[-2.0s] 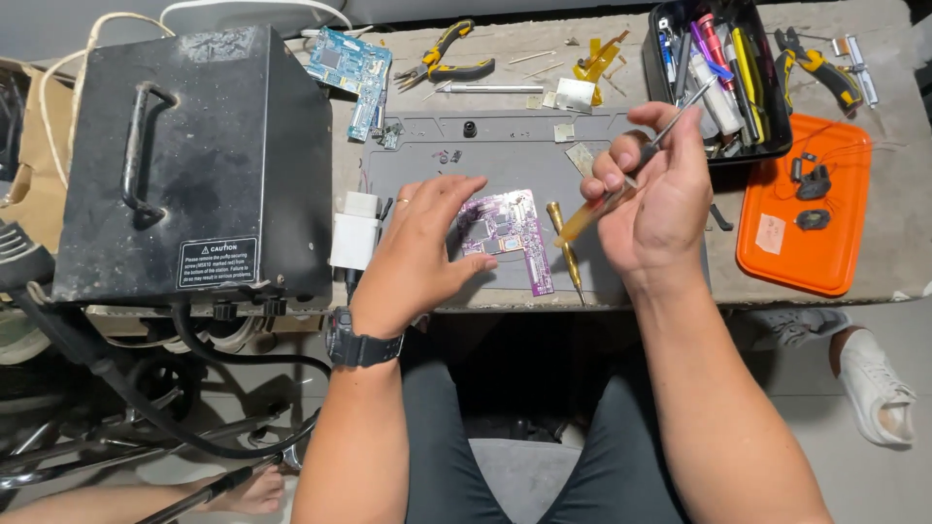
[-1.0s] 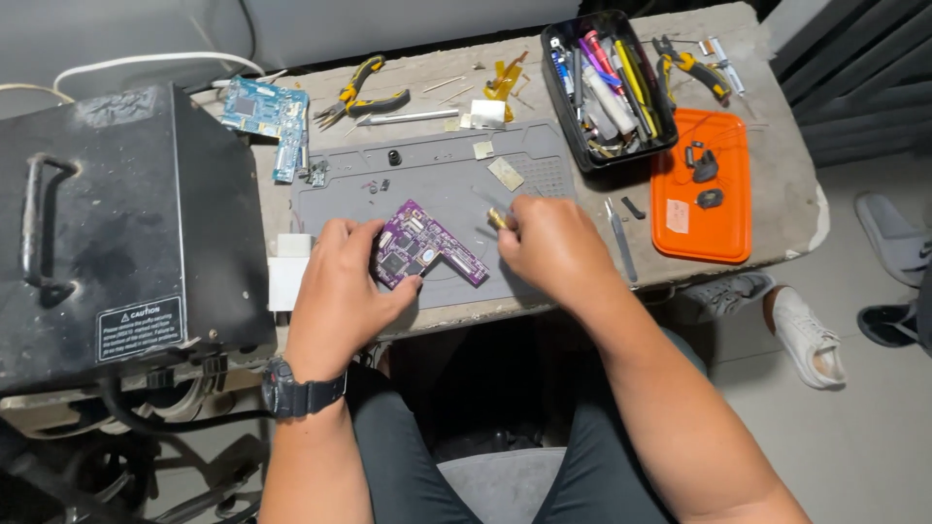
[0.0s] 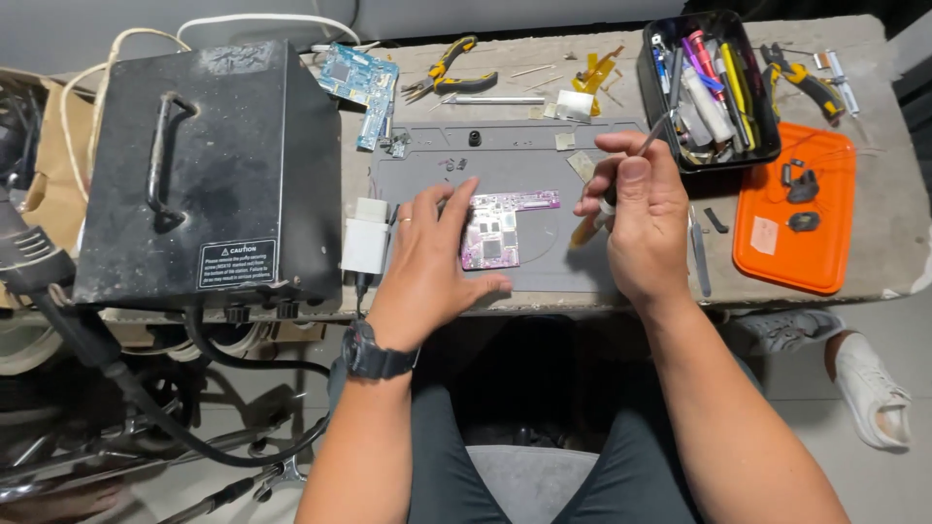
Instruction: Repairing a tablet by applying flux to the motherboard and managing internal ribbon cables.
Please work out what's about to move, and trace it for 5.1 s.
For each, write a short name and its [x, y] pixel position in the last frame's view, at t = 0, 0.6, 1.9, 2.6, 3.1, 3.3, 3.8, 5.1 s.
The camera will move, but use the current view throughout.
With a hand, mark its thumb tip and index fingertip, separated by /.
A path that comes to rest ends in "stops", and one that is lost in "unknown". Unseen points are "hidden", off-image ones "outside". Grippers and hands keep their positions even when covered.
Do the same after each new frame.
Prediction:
purple L-shaped motherboard: [495, 229] [505, 233] [506, 259] stops
amber flux syringe with metal plunger: [615, 189] [654, 184] [487, 193] [457, 179] [480, 181] [469, 186] [459, 185] [455, 189]
metal tweezers: [699, 250] [699, 250] [699, 250] [699, 230] [699, 216] [697, 204] [610, 250] [588, 256]
left hand: [509, 290]/[469, 183] [532, 271]/[478, 195] [479, 192]/[491, 174] [445, 179]/[473, 178] [476, 193]/[487, 193] [465, 194]/[476, 197] [458, 195]/[467, 200] [450, 203]/[458, 205]
right hand: [636, 155]/[602, 145] [693, 114]/[680, 104] [526, 195]/[515, 180] [654, 211]/[645, 194] [703, 237]/[715, 234] [696, 232]/[705, 219] [617, 264]/[609, 238] [606, 261]/[599, 251]

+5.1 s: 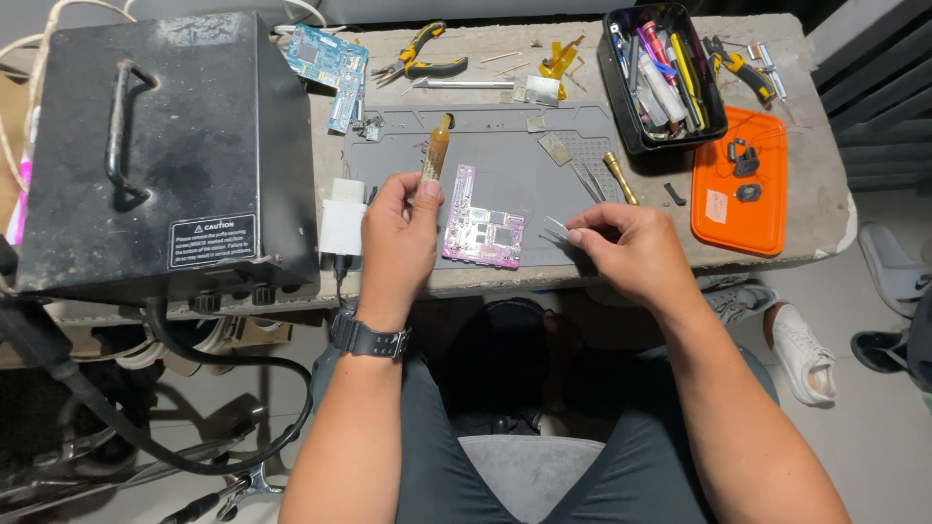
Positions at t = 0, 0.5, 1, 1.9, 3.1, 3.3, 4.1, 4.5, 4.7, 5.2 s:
amber flux syringe with metal plunger: [433, 169] [417, 176] [416, 185] [415, 183] [457, 195] [446, 196] [488, 196] [530, 200] [591, 167] [496, 171]
metal tweezers: [562, 231] [526, 229] [506, 237] [502, 246] [587, 220] stops
left hand: [429, 182]/[436, 185] [412, 190]/[417, 192] [411, 193]/[419, 194] [410, 191]/[418, 194] [446, 192]/[476, 181] [434, 189]/[461, 178] [505, 207]/[473, 180] [527, 230]/[481, 176] [486, 237]/[454, 170] [459, 263]/[447, 212]
right hand: [579, 237]/[571, 227] [530, 236]/[518, 223] [514, 240]/[500, 235] [514, 244]/[501, 246] [512, 254]/[467, 248] [488, 257]/[457, 254] [528, 168]/[510, 166] [567, 147]/[555, 147] [652, 112]/[618, 127] [520, 131]/[493, 184]

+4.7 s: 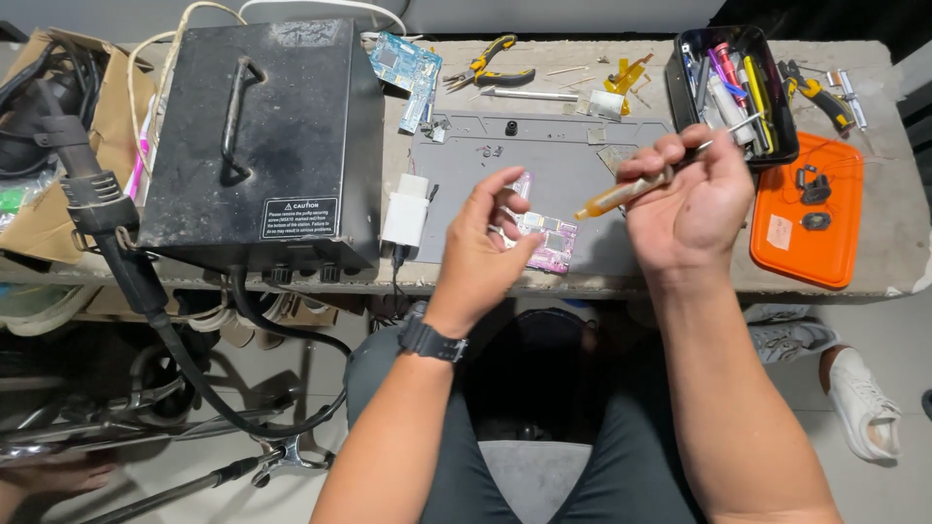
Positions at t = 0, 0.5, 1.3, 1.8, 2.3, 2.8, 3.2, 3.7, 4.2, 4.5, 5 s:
purple L-shaped motherboard: [543, 237] [526, 237] stops
amber flux syringe with metal plunger: [652, 180] [560, 177] [555, 189] [553, 188] [553, 187] [554, 187] [550, 187] [552, 189] [573, 195] [557, 203] [569, 199]
left hand: [541, 240]/[517, 173] [511, 263]/[504, 213] stops
right hand: [721, 131]/[685, 143] [588, 140]/[555, 189] [594, 146]/[561, 197] [583, 144]/[551, 191] [578, 140]/[544, 186] [576, 140]/[545, 185] [569, 142]/[538, 189] [571, 143]/[539, 189] [625, 144]/[585, 190] [589, 156]/[560, 206] [619, 146]/[580, 192]

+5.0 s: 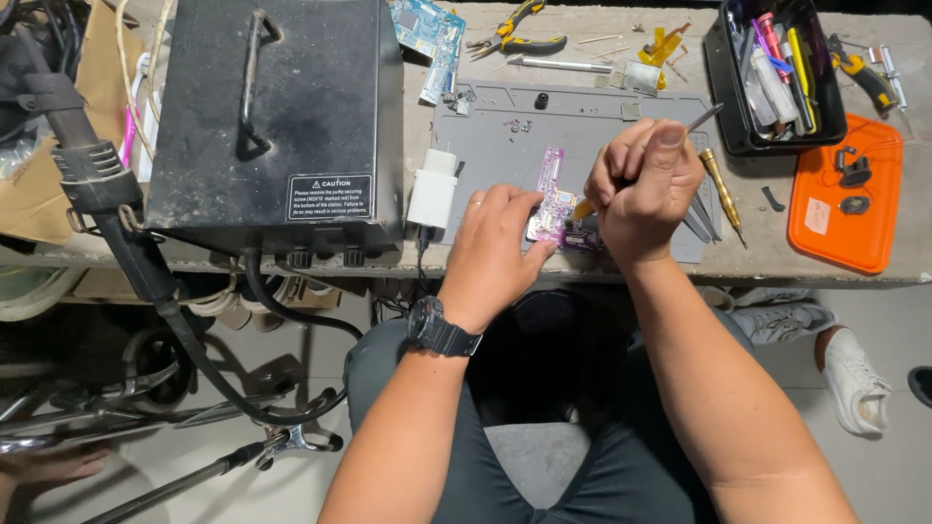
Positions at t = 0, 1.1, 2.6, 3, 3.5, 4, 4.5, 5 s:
purple L-shaped motherboard: [559, 220] [626, 226] [617, 225] [622, 225] [624, 224] [620, 225] [600, 226] [620, 224]
amber flux syringe with metal plunger: [622, 180] [669, 162] [648, 169] [657, 165] [653, 168] [650, 172] [618, 181] [688, 144]
left hand: [548, 246]/[536, 199] [573, 264]/[567, 206] [571, 266]/[568, 198] [571, 266]/[569, 198] [570, 267]/[568, 199] [569, 267]/[565, 189] stops
right hand: [685, 123]/[633, 173] [726, 96]/[669, 146] [673, 113]/[627, 168] [684, 111]/[638, 165] [675, 113]/[631, 169] [705, 110]/[661, 163] [649, 127]/[617, 183] [760, 107]/[731, 107]

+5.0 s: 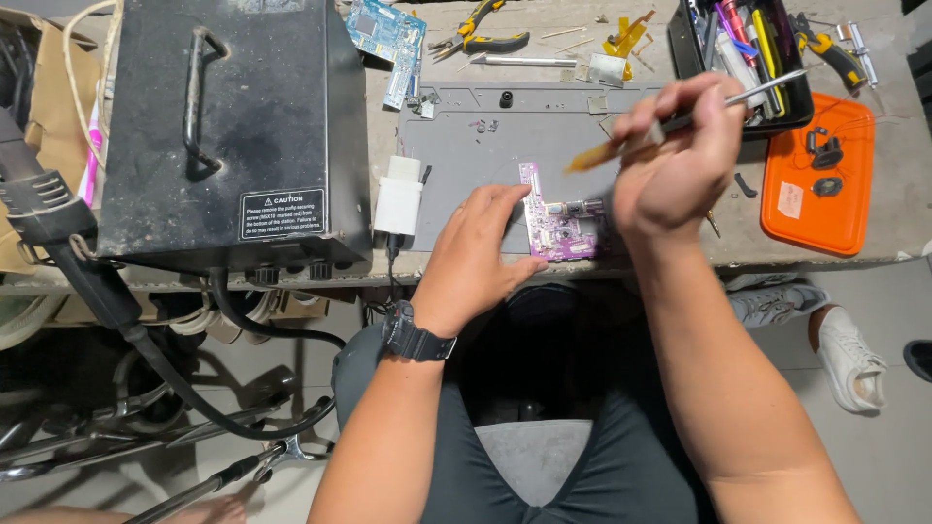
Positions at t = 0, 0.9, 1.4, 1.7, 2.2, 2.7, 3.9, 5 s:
amber flux syringe with metal plunger: [645, 138] [591, 168] [646, 176] [689, 184] [749, 155] [723, 165] [705, 187] [705, 187]
metal tweezers: [675, 215] [675, 215] [675, 215] [675, 215] [675, 215] [675, 215] [615, 198] [441, 229]
black hot air gun with hose: [55, 227] [55, 227] [55, 227] [55, 227] [55, 227] [55, 227] [55, 227] [101, 217]
left hand: [540, 265]/[529, 188] [564, 165]/[571, 171] [623, 187]/[612, 184] [652, 197]/[652, 185] [599, 193]/[612, 171] [575, 200]/[588, 188] [574, 237]/[602, 199] [467, 216]/[459, 204]
right hand: [716, 96]/[688, 97] [590, 212]/[592, 179] [645, 218]/[643, 185] [659, 207]/[676, 176] [728, 174]/[743, 158] [692, 191]/[700, 187] [612, 199]/[602, 179] [153, 332]/[145, 330]

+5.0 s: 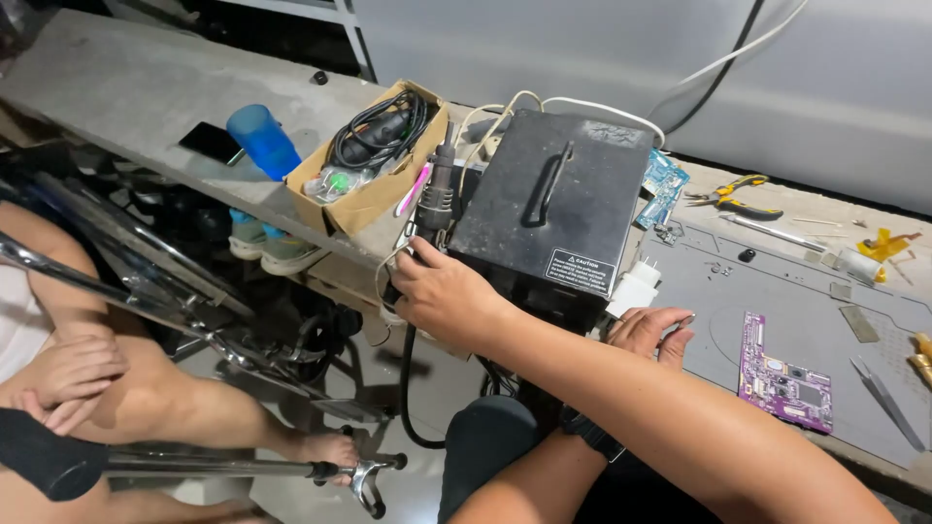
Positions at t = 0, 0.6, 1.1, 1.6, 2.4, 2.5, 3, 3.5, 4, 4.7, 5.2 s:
metal tweezers: [676, 326] [683, 310] [688, 297] [721, 315] [725, 336] [725, 341] [718, 336] [724, 337] [733, 344] [709, 327] [717, 321]
black hot air gun with hose: [434, 218] [578, 112] [889, 272] [907, 318] outside outside outside outside outside outside outside
left hand: [692, 326]/[688, 313] [676, 325]/[678, 318] [702, 304]/[694, 290] [734, 329]/[730, 313] [742, 358]/[747, 347] [748, 360]/[752, 351] [744, 358]/[741, 344] [747, 361]/[743, 349] [749, 355]/[743, 346] [730, 342]/[730, 335] [747, 341]/[746, 333]
right hand: [418, 304]/[413, 301] [472, 176]/[453, 179] outside outside outside outside outside outside outside outside outside

